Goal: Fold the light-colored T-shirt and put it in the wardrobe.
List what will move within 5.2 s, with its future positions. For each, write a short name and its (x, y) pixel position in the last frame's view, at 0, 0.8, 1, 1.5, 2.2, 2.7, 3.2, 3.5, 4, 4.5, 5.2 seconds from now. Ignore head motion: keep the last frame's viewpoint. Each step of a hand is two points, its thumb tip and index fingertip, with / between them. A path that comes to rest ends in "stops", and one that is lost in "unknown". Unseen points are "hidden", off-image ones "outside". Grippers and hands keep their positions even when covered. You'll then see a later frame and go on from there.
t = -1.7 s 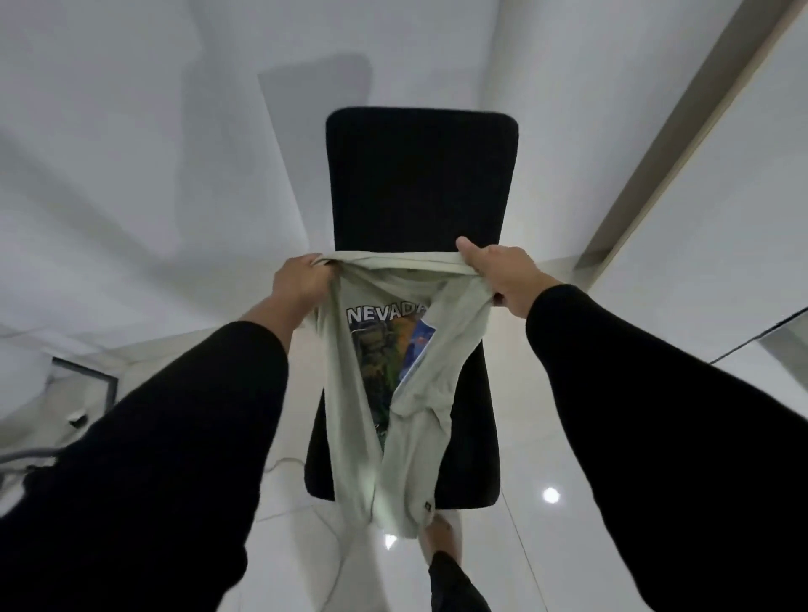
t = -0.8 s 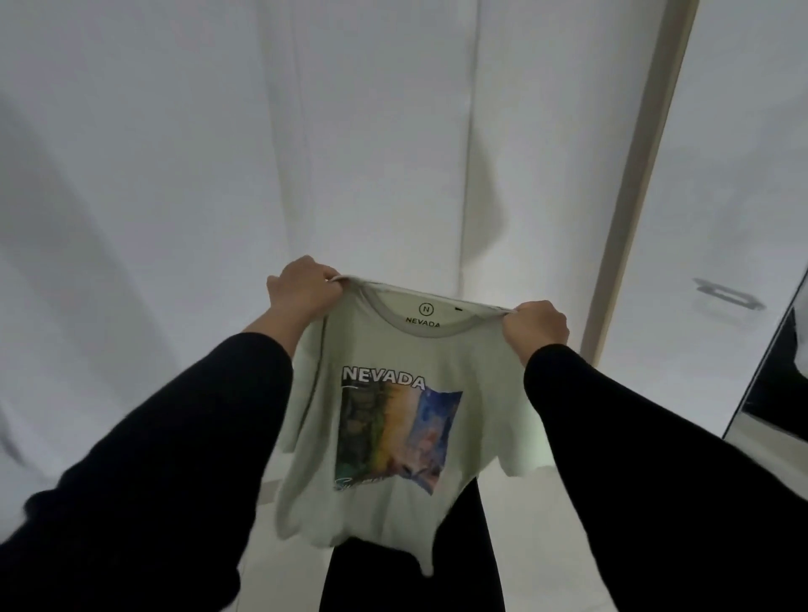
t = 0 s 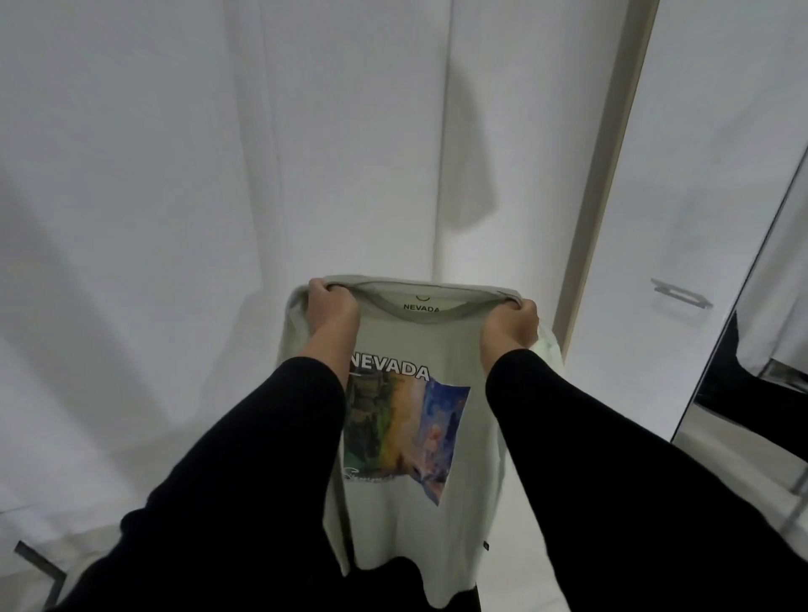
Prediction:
pale green NEVADA T-shirt: (407, 429) (405, 439) (397, 451) (394, 420) (394, 379) (403, 579) (403, 556) (398, 573) (397, 568) (418, 532) (788, 397)
left hand: (325, 289)/(323, 284) (336, 271)/(365, 274) (328, 280)/(356, 286) (338, 281)/(358, 286) (350, 302)/(365, 308) (361, 540)/(353, 545) (361, 478)/(371, 482) (360, 507)/(339, 514) (382, 562)/(355, 575) (399, 560)/(395, 575) (689, 430)/(685, 432)
right hand: (519, 309)/(510, 304) (461, 277)/(435, 280) (446, 279)/(419, 289) (438, 286)/(419, 292) (431, 305)/(416, 315) (433, 534)/(426, 554) (428, 473)/(423, 492) (414, 495)/(431, 501) (388, 521)/(400, 533) (428, 470)/(430, 474) outside

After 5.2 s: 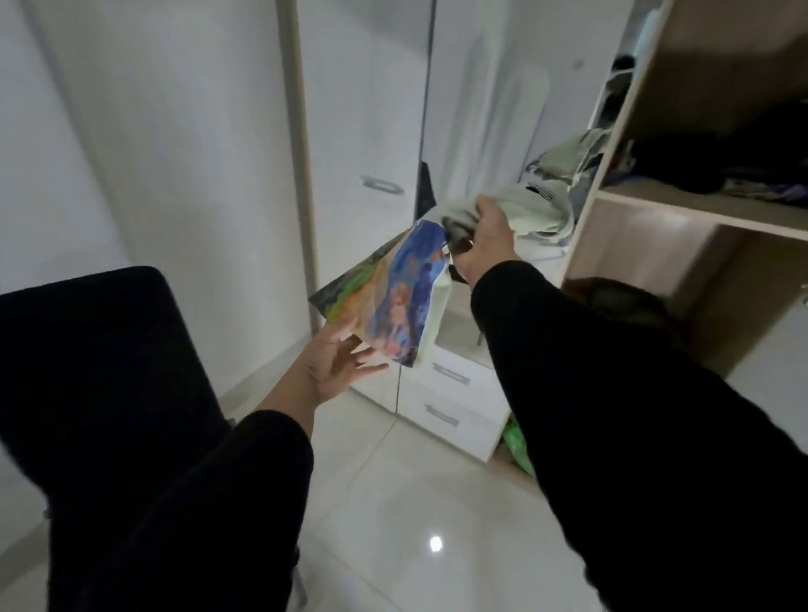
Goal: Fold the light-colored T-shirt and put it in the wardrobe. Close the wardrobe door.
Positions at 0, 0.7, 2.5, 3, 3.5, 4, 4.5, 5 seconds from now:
pale green NEVADA T-shirt: (429, 259) (627, 302) (620, 349) (613, 350) stops
white wardrobe door: (776, 372) (776, 372) (776, 372) (776, 372) (776, 372) outside outside (733, 228)
left hand: (368, 314)/(374, 314) (565, 295)/(569, 291) (564, 338)/(552, 334) (633, 321)/(628, 295) outside outside outside (712, 295)/(724, 221)
right hand: (471, 199)/(470, 208) (668, 295)/(671, 302) (667, 374)/(674, 384) (741, 312)/(798, 319) outside outside outside (776, 184)/outside

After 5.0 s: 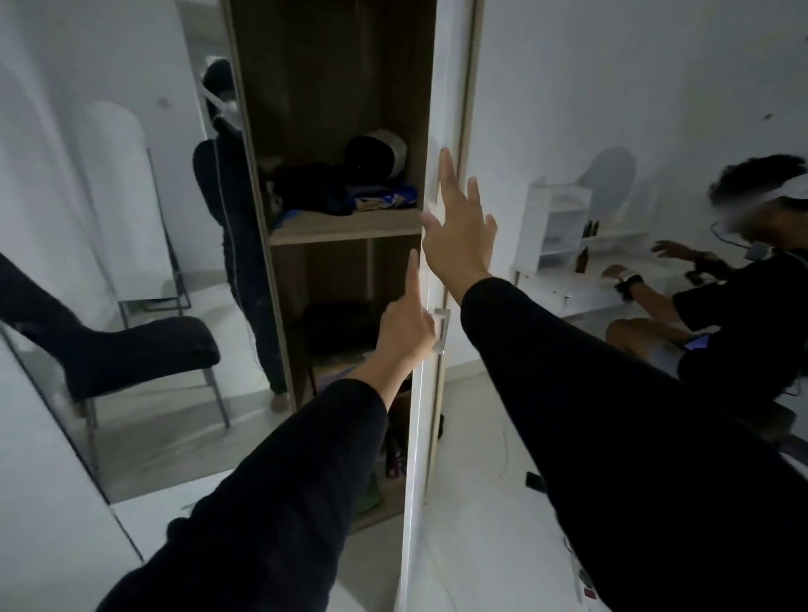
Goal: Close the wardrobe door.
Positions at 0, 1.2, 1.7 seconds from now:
white wardrobe door: (436, 265) (380, 210) (380, 210)
left hand: (431, 311)/(408, 249) (279, 255)/(262, 194) (292, 249)/(263, 190)
right hand: (430, 214)/(448, 146) (295, 199)/(290, 152) (292, 198)/(291, 154)

